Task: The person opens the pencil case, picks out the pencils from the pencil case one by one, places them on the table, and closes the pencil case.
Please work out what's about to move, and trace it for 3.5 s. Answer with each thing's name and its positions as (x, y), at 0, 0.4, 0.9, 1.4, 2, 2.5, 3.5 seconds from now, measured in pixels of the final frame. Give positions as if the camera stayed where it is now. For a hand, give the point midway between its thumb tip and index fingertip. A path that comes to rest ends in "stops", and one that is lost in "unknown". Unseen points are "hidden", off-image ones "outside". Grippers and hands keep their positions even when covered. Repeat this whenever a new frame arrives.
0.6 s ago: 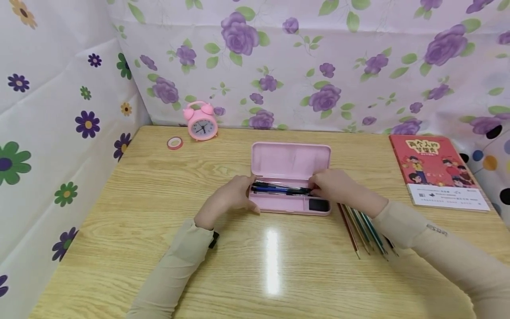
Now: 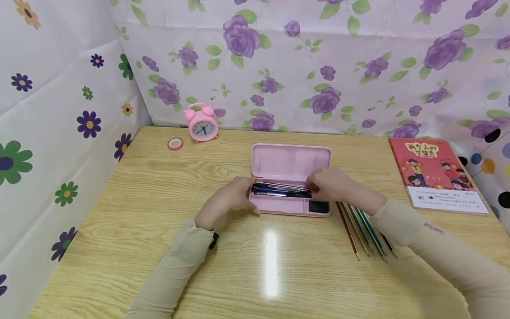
red pencil with white eraser: (284, 184) (301, 178) (347, 188) (384, 213) (384, 222) stops
right hand: (309, 192) (319, 189) (362, 209) (393, 238) (383, 217) (337, 161) (319, 163)

